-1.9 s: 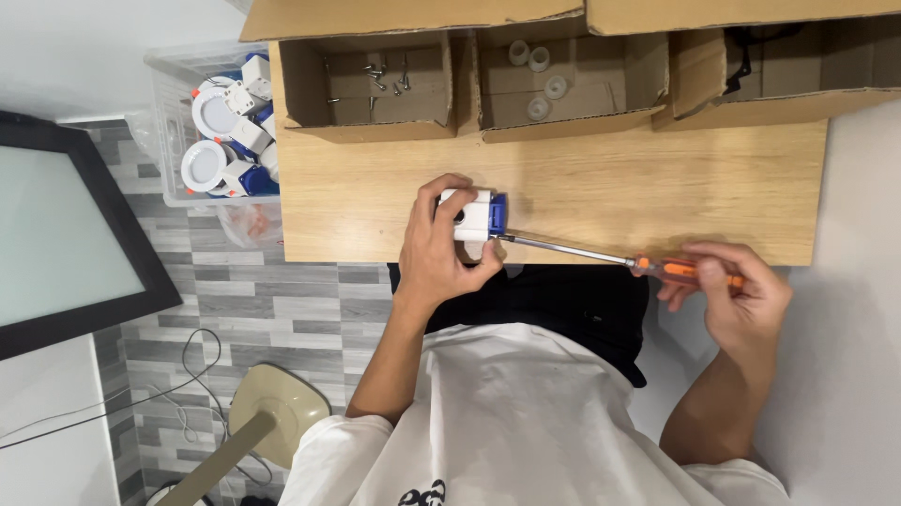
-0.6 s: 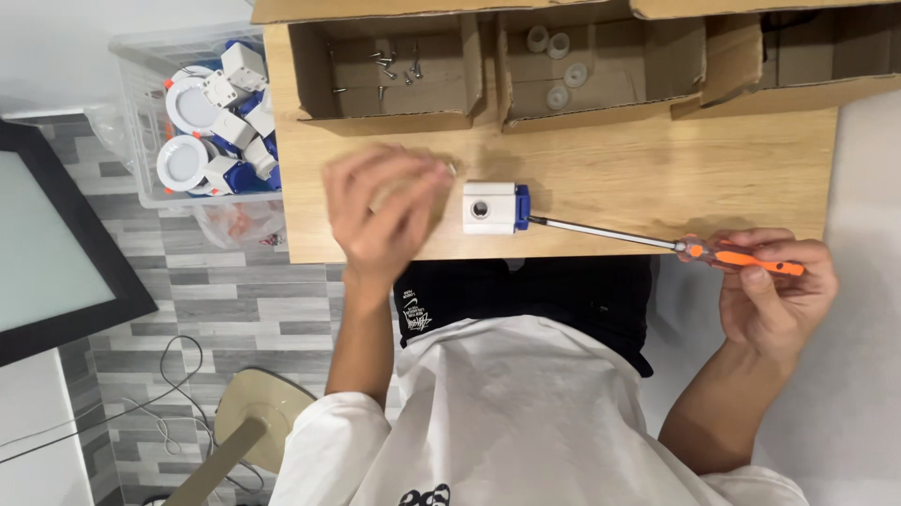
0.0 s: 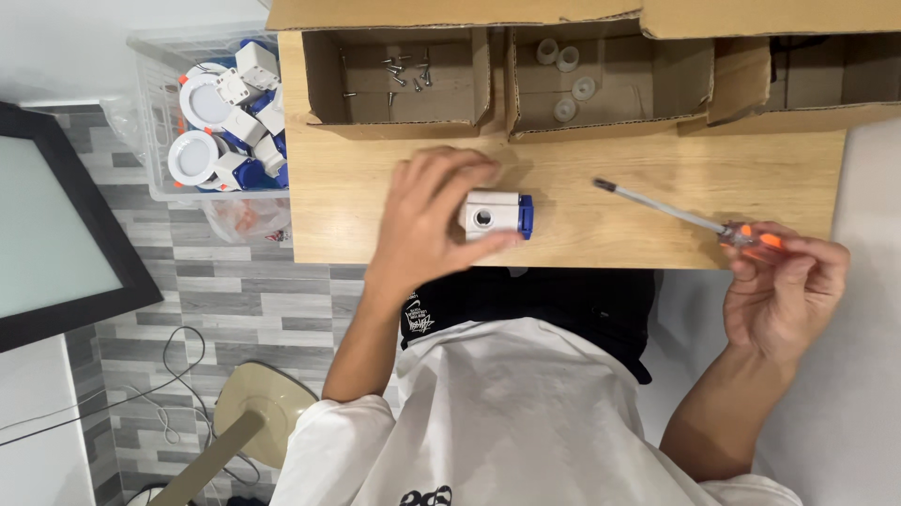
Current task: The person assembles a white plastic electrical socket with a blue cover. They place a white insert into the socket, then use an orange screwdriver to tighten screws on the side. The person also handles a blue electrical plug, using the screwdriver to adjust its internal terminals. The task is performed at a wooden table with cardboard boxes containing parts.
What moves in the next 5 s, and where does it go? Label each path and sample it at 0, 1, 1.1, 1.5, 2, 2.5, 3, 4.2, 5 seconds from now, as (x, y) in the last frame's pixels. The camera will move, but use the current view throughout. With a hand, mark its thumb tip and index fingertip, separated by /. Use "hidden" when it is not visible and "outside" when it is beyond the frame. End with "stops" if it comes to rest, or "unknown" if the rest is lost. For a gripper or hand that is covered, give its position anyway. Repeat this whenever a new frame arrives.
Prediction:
orange-handled screwdriver: (711, 226) (671, 246) (668, 249) (664, 252) stops
left hand: (521, 244)/(497, 172) (540, 250)/(527, 203) (539, 247)/(527, 202) (539, 245)/(528, 203) stops
right hand: (802, 255)/(790, 247) (765, 261)/(754, 248) (759, 259)/(749, 248) (746, 254)/(735, 251) (727, 264)/(710, 254) (717, 273)/(711, 241) (709, 280)/(736, 258) (713, 275)/(736, 247) (709, 281)/(746, 260)

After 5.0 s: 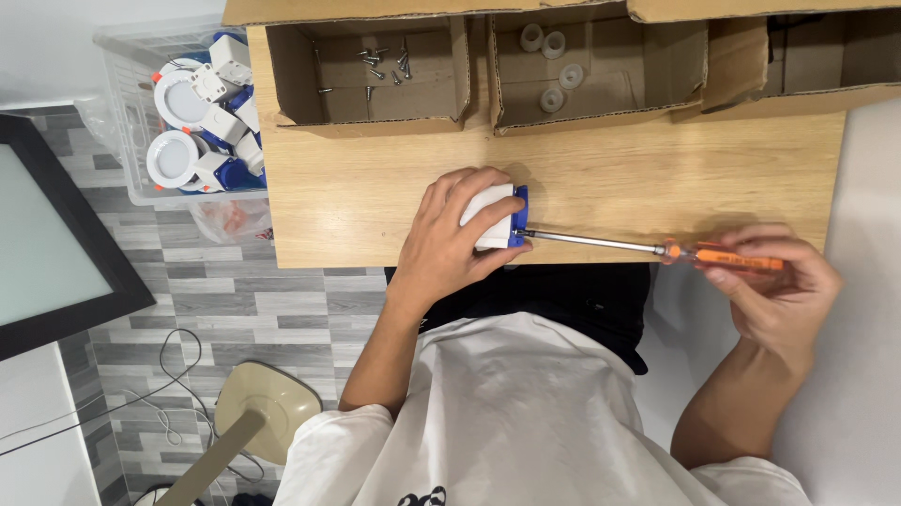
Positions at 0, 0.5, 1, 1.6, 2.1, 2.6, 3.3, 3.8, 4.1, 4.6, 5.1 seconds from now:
orange-handled screwdriver: (657, 249) (655, 255) (650, 257) (650, 257) (655, 248) (669, 254) (683, 247) (695, 248) (689, 255) (681, 251) (672, 257)
small silver screw: (517, 232) (515, 232) (515, 232) (516, 233) (515, 233) (521, 234) (402, 97) hidden hidden hidden hidden
left hand: (532, 240)/(518, 201) (531, 239)/(517, 202) (531, 246)/(519, 203) (515, 232)/(519, 204) (513, 228)/(516, 201) (525, 232)/(521, 222) (405, 104)/(388, 116) (533, 254)/(510, 178) (539, 240)/(514, 187) (535, 251)/(513, 237) (522, 246)/(520, 229)
right hand: (706, 275)/(744, 253) (713, 268)/(721, 253) (721, 249)/(708, 246) (727, 255)/(708, 241) (709, 274)/(728, 264) (725, 284)/(748, 278) (745, 275)/(772, 267) (794, 263)/(797, 245) (802, 269)/(788, 251) (788, 269)/(780, 247) (769, 268)/(773, 254)

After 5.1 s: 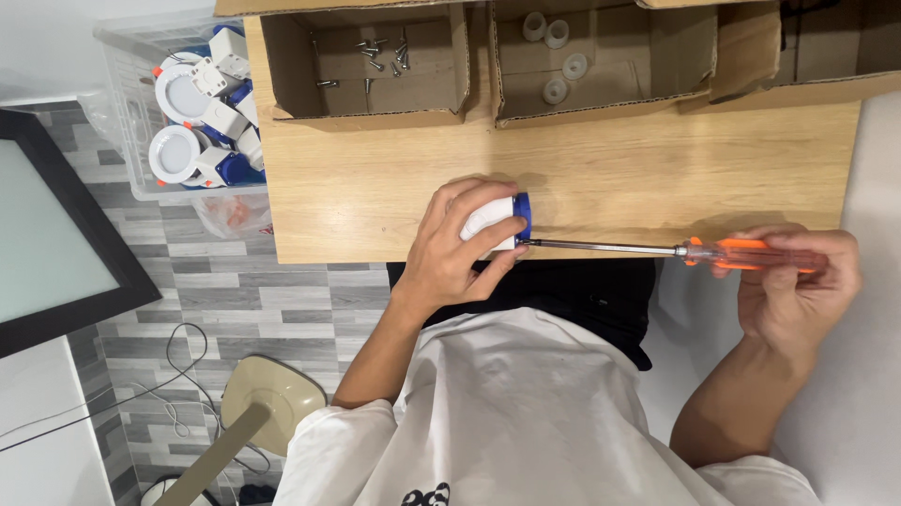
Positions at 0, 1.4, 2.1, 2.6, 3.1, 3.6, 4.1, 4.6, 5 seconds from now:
orange-handled screwdriver: (677, 250) (663, 253) (661, 249) (656, 253) (661, 244) (664, 251) (659, 255) (659, 248) (664, 246)
right hand: (777, 261)/(782, 247) (734, 261)/(747, 245) (735, 255)/(756, 226) (766, 226)/(727, 223) (724, 268)/(748, 231) (737, 264)/(756, 236) (732, 242)/(731, 232) (750, 240)/(736, 223) (720, 270)/(754, 246)

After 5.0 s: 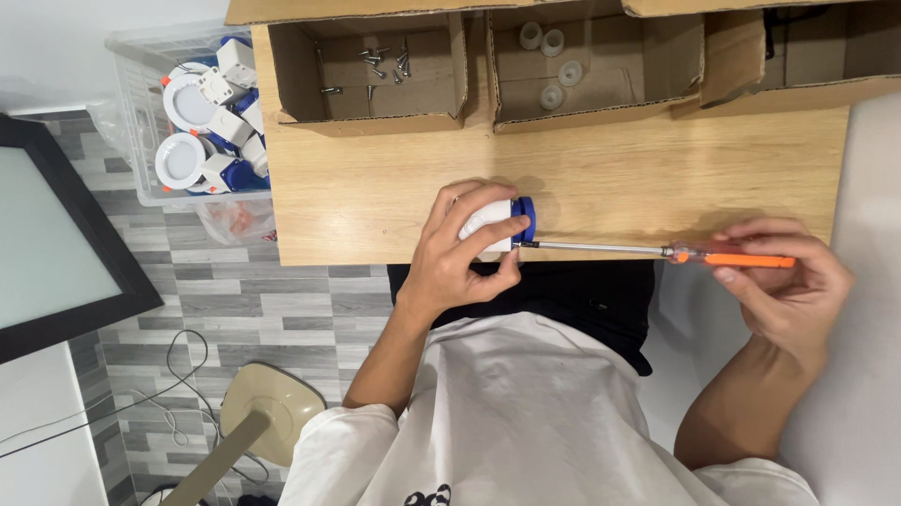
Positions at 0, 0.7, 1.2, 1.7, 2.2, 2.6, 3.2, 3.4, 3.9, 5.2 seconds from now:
orange-handled screwdriver: (660, 250) (679, 258) (698, 261) (677, 242) (671, 241) (668, 244) (662, 250) (661, 250) (662, 250) (654, 253)
small silver screw: (517, 245) (519, 241) (526, 240) (372, 69) (330, 46) stops
left hand: (513, 239)/(524, 222) (521, 235)/(522, 226) (525, 236)/(525, 239) (384, 76)/(367, 91) (535, 257)/(508, 194) (528, 242)/(514, 206) (530, 244)/(521, 227) stops
right hand: (715, 273)/(748, 249) (765, 281)/(769, 264) (791, 291)/(805, 277) (760, 269)/(772, 259) (774, 262)/(760, 252) (747, 267)/(763, 258) (747, 271)/(754, 253) (749, 272)/(758, 255) (751, 270)/(756, 250) (732, 242)/(719, 260)

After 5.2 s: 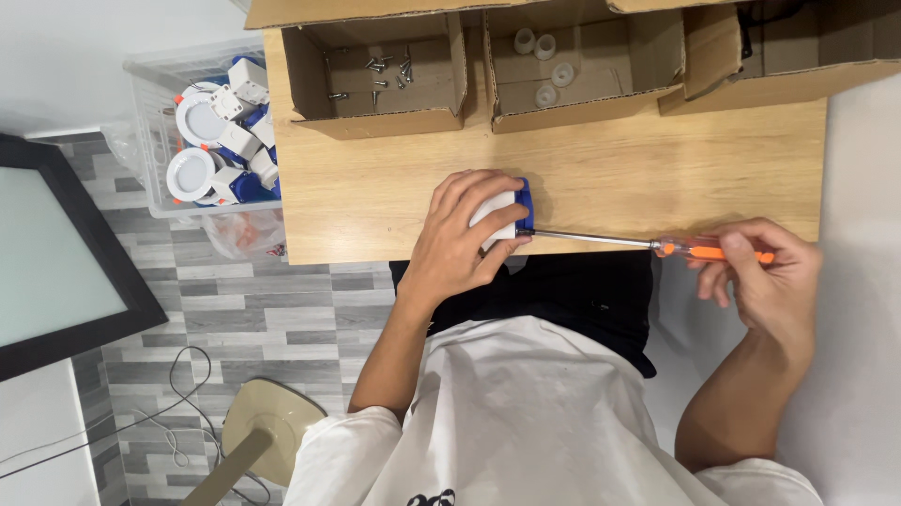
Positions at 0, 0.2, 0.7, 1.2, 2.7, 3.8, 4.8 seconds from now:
right hand: (724, 230)/(713, 248) (717, 239)/(711, 234) (742, 222)/(708, 211) (710, 257)/(735, 232) (717, 247)/(703, 221) (706, 267)/(717, 250) (722, 253)/(702, 228)

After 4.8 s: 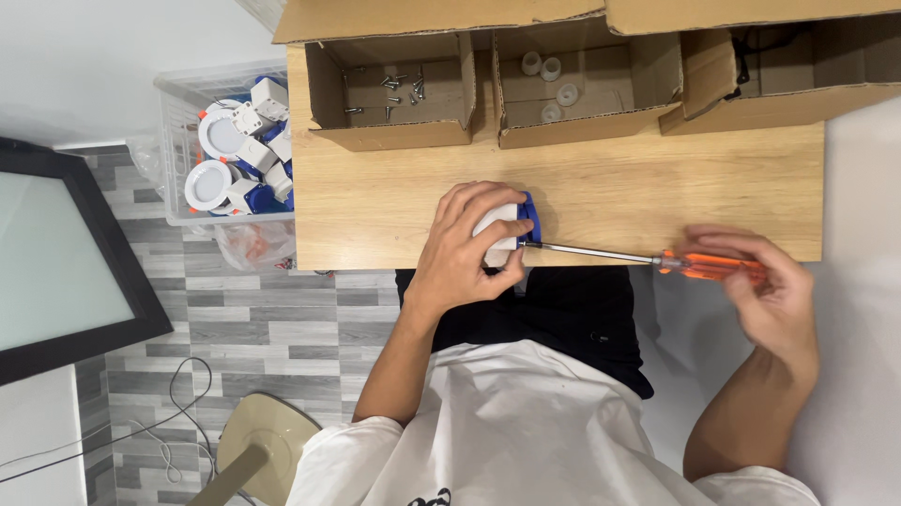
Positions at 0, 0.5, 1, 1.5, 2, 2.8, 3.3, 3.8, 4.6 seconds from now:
orange-handled screwdriver: (649, 260) (653, 256) (665, 260) (689, 265) (694, 225) (679, 204) (676, 203) (674, 202) (640, 209)
blue socket cover: (528, 219) (528, 219) (528, 220) (526, 218) (535, 222) (534, 227) (496, 225) (486, 222) (544, 200)
small silver screw: (522, 243) (522, 243) (524, 241) (536, 249) (418, 108) hidden hidden hidden hidden
left hand: (519, 246)/(527, 231) (520, 243)/(527, 230) (529, 236)/(526, 231) (537, 246)/(532, 249) (418, 104)/(406, 116) (535, 256)/(555, 221) (509, 252)/(517, 203) (503, 251)/(510, 207) (549, 258)/(550, 187)
right hand: (726, 266)/(706, 243) (704, 284)/(723, 257) (731, 269)/(737, 252) (768, 283)/(773, 264) (744, 237)/(754, 234) (702, 228)/(713, 216) (701, 227)/(712, 217) (699, 226)/(712, 216) (637, 205)/(652, 180)

